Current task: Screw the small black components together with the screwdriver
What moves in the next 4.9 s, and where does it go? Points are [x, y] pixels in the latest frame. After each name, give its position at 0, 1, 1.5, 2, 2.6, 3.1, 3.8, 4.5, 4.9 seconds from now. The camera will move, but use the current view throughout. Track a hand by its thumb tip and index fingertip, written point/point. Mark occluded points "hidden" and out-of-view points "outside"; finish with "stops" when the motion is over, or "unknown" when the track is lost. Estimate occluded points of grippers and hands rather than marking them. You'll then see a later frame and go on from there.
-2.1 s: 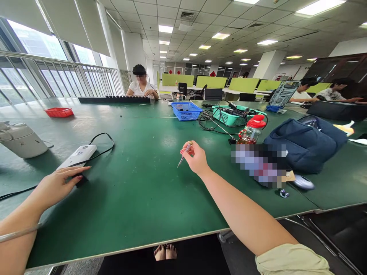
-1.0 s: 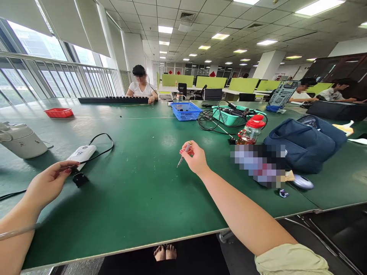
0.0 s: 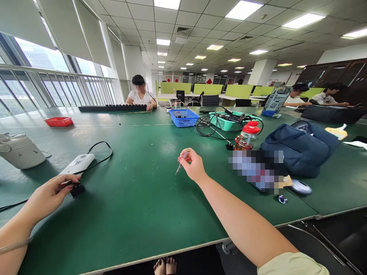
small black plastic block: [77, 189] [76, 189] [77, 190] [77, 191] [77, 189] [78, 189] [81, 190] [159, 172] [158, 174]
left hand: [78, 183]/[77, 181] [79, 184]/[79, 179] [62, 189]/[53, 192] [73, 184]/[76, 173] [76, 188]/[84, 172] [80, 189]/[88, 177] [82, 190]/[86, 176] [161, 174]/[163, 165] [160, 178]/[162, 165]
right hand: [179, 158]/[182, 157] [178, 158]/[181, 157] [178, 158]/[180, 157] [178, 158]/[180, 158] [179, 158]/[181, 157] [178, 158]/[180, 158] [178, 158]/[180, 158] [173, 158]/[180, 160] [172, 157]/[181, 165]

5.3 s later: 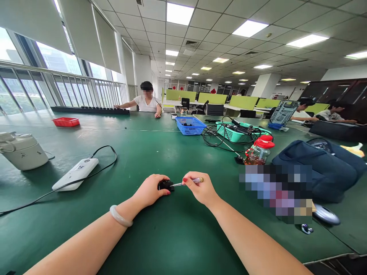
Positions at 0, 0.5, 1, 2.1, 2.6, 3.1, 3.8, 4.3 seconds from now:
slim silver screwdriver: [186, 183] [186, 185] [186, 187] [188, 184] [176, 203] [179, 202] [180, 199] [187, 188]
right hand: [182, 176]/[185, 187] [178, 182]/[182, 190] [178, 185]/[180, 191] [179, 183]/[188, 189] [164, 200]/[173, 205] [168, 199]/[178, 203] [171, 195]/[178, 201] [176, 184]/[186, 193]

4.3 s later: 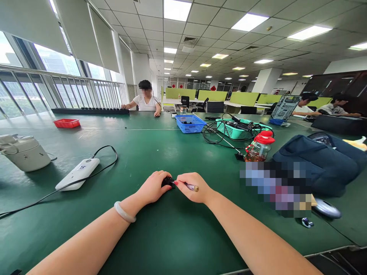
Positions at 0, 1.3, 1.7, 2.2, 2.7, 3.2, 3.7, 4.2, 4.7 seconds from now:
slim silver screwdriver: [187, 186] [175, 204] [192, 178] [187, 184] [180, 197] [174, 197] [184, 179] [184, 174] [173, 169]
right hand: [176, 182]/[186, 191] [163, 201]/[172, 203] [188, 167]/[191, 181] [178, 175]/[187, 189] [170, 193]/[178, 199] [165, 193]/[173, 200] [177, 170]/[182, 183] [178, 165]/[183, 177] [162, 168]/[170, 177]

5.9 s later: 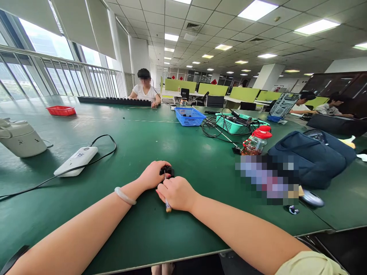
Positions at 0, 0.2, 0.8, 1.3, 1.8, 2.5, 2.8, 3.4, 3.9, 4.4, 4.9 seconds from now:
slim silver screwdriver: [167, 197] [168, 196] [166, 194] [169, 189] [182, 182] [176, 189] [180, 181] [190, 145] [176, 156] stops
right hand: [158, 191]/[165, 193] [159, 189]/[166, 192] [158, 188]/[165, 191] [160, 184]/[166, 187] [174, 179]/[180, 187] [166, 185]/[173, 187] [173, 175]/[177, 181] [188, 139]/[187, 144] [172, 158]/[171, 161] [176, 157]/[177, 154] [173, 160]/[177, 160]

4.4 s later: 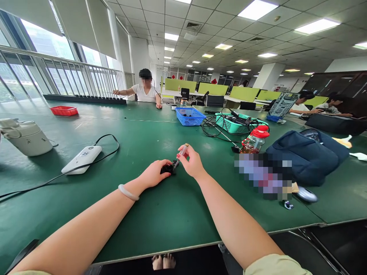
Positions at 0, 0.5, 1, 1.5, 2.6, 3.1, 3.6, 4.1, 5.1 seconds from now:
slim silver screwdriver: [181, 156] [179, 156] [188, 151] [185, 152] [190, 155] stops
small black plastic block: [166, 170] [168, 168] [169, 170] hidden [88, 174] [77, 179] [77, 179] [77, 179] hidden
small black plastic cap: [174, 164] [174, 164] [174, 164] [176, 163] hidden [80, 165] [73, 172] [69, 173] hidden
left hand: [169, 174]/[172, 165] [170, 171]/[174, 163] [158, 167]/[159, 166] [177, 174]/[177, 165] [93, 170]/[95, 169] [75, 166]/[77, 163] [72, 168]/[73, 170] [68, 168]/[69, 165] unknown
right hand: [178, 154]/[179, 152] [174, 158]/[179, 158] [187, 149]/[187, 150] [182, 151]/[183, 152] [190, 149]/[190, 150] [189, 149]/[190, 151] stops

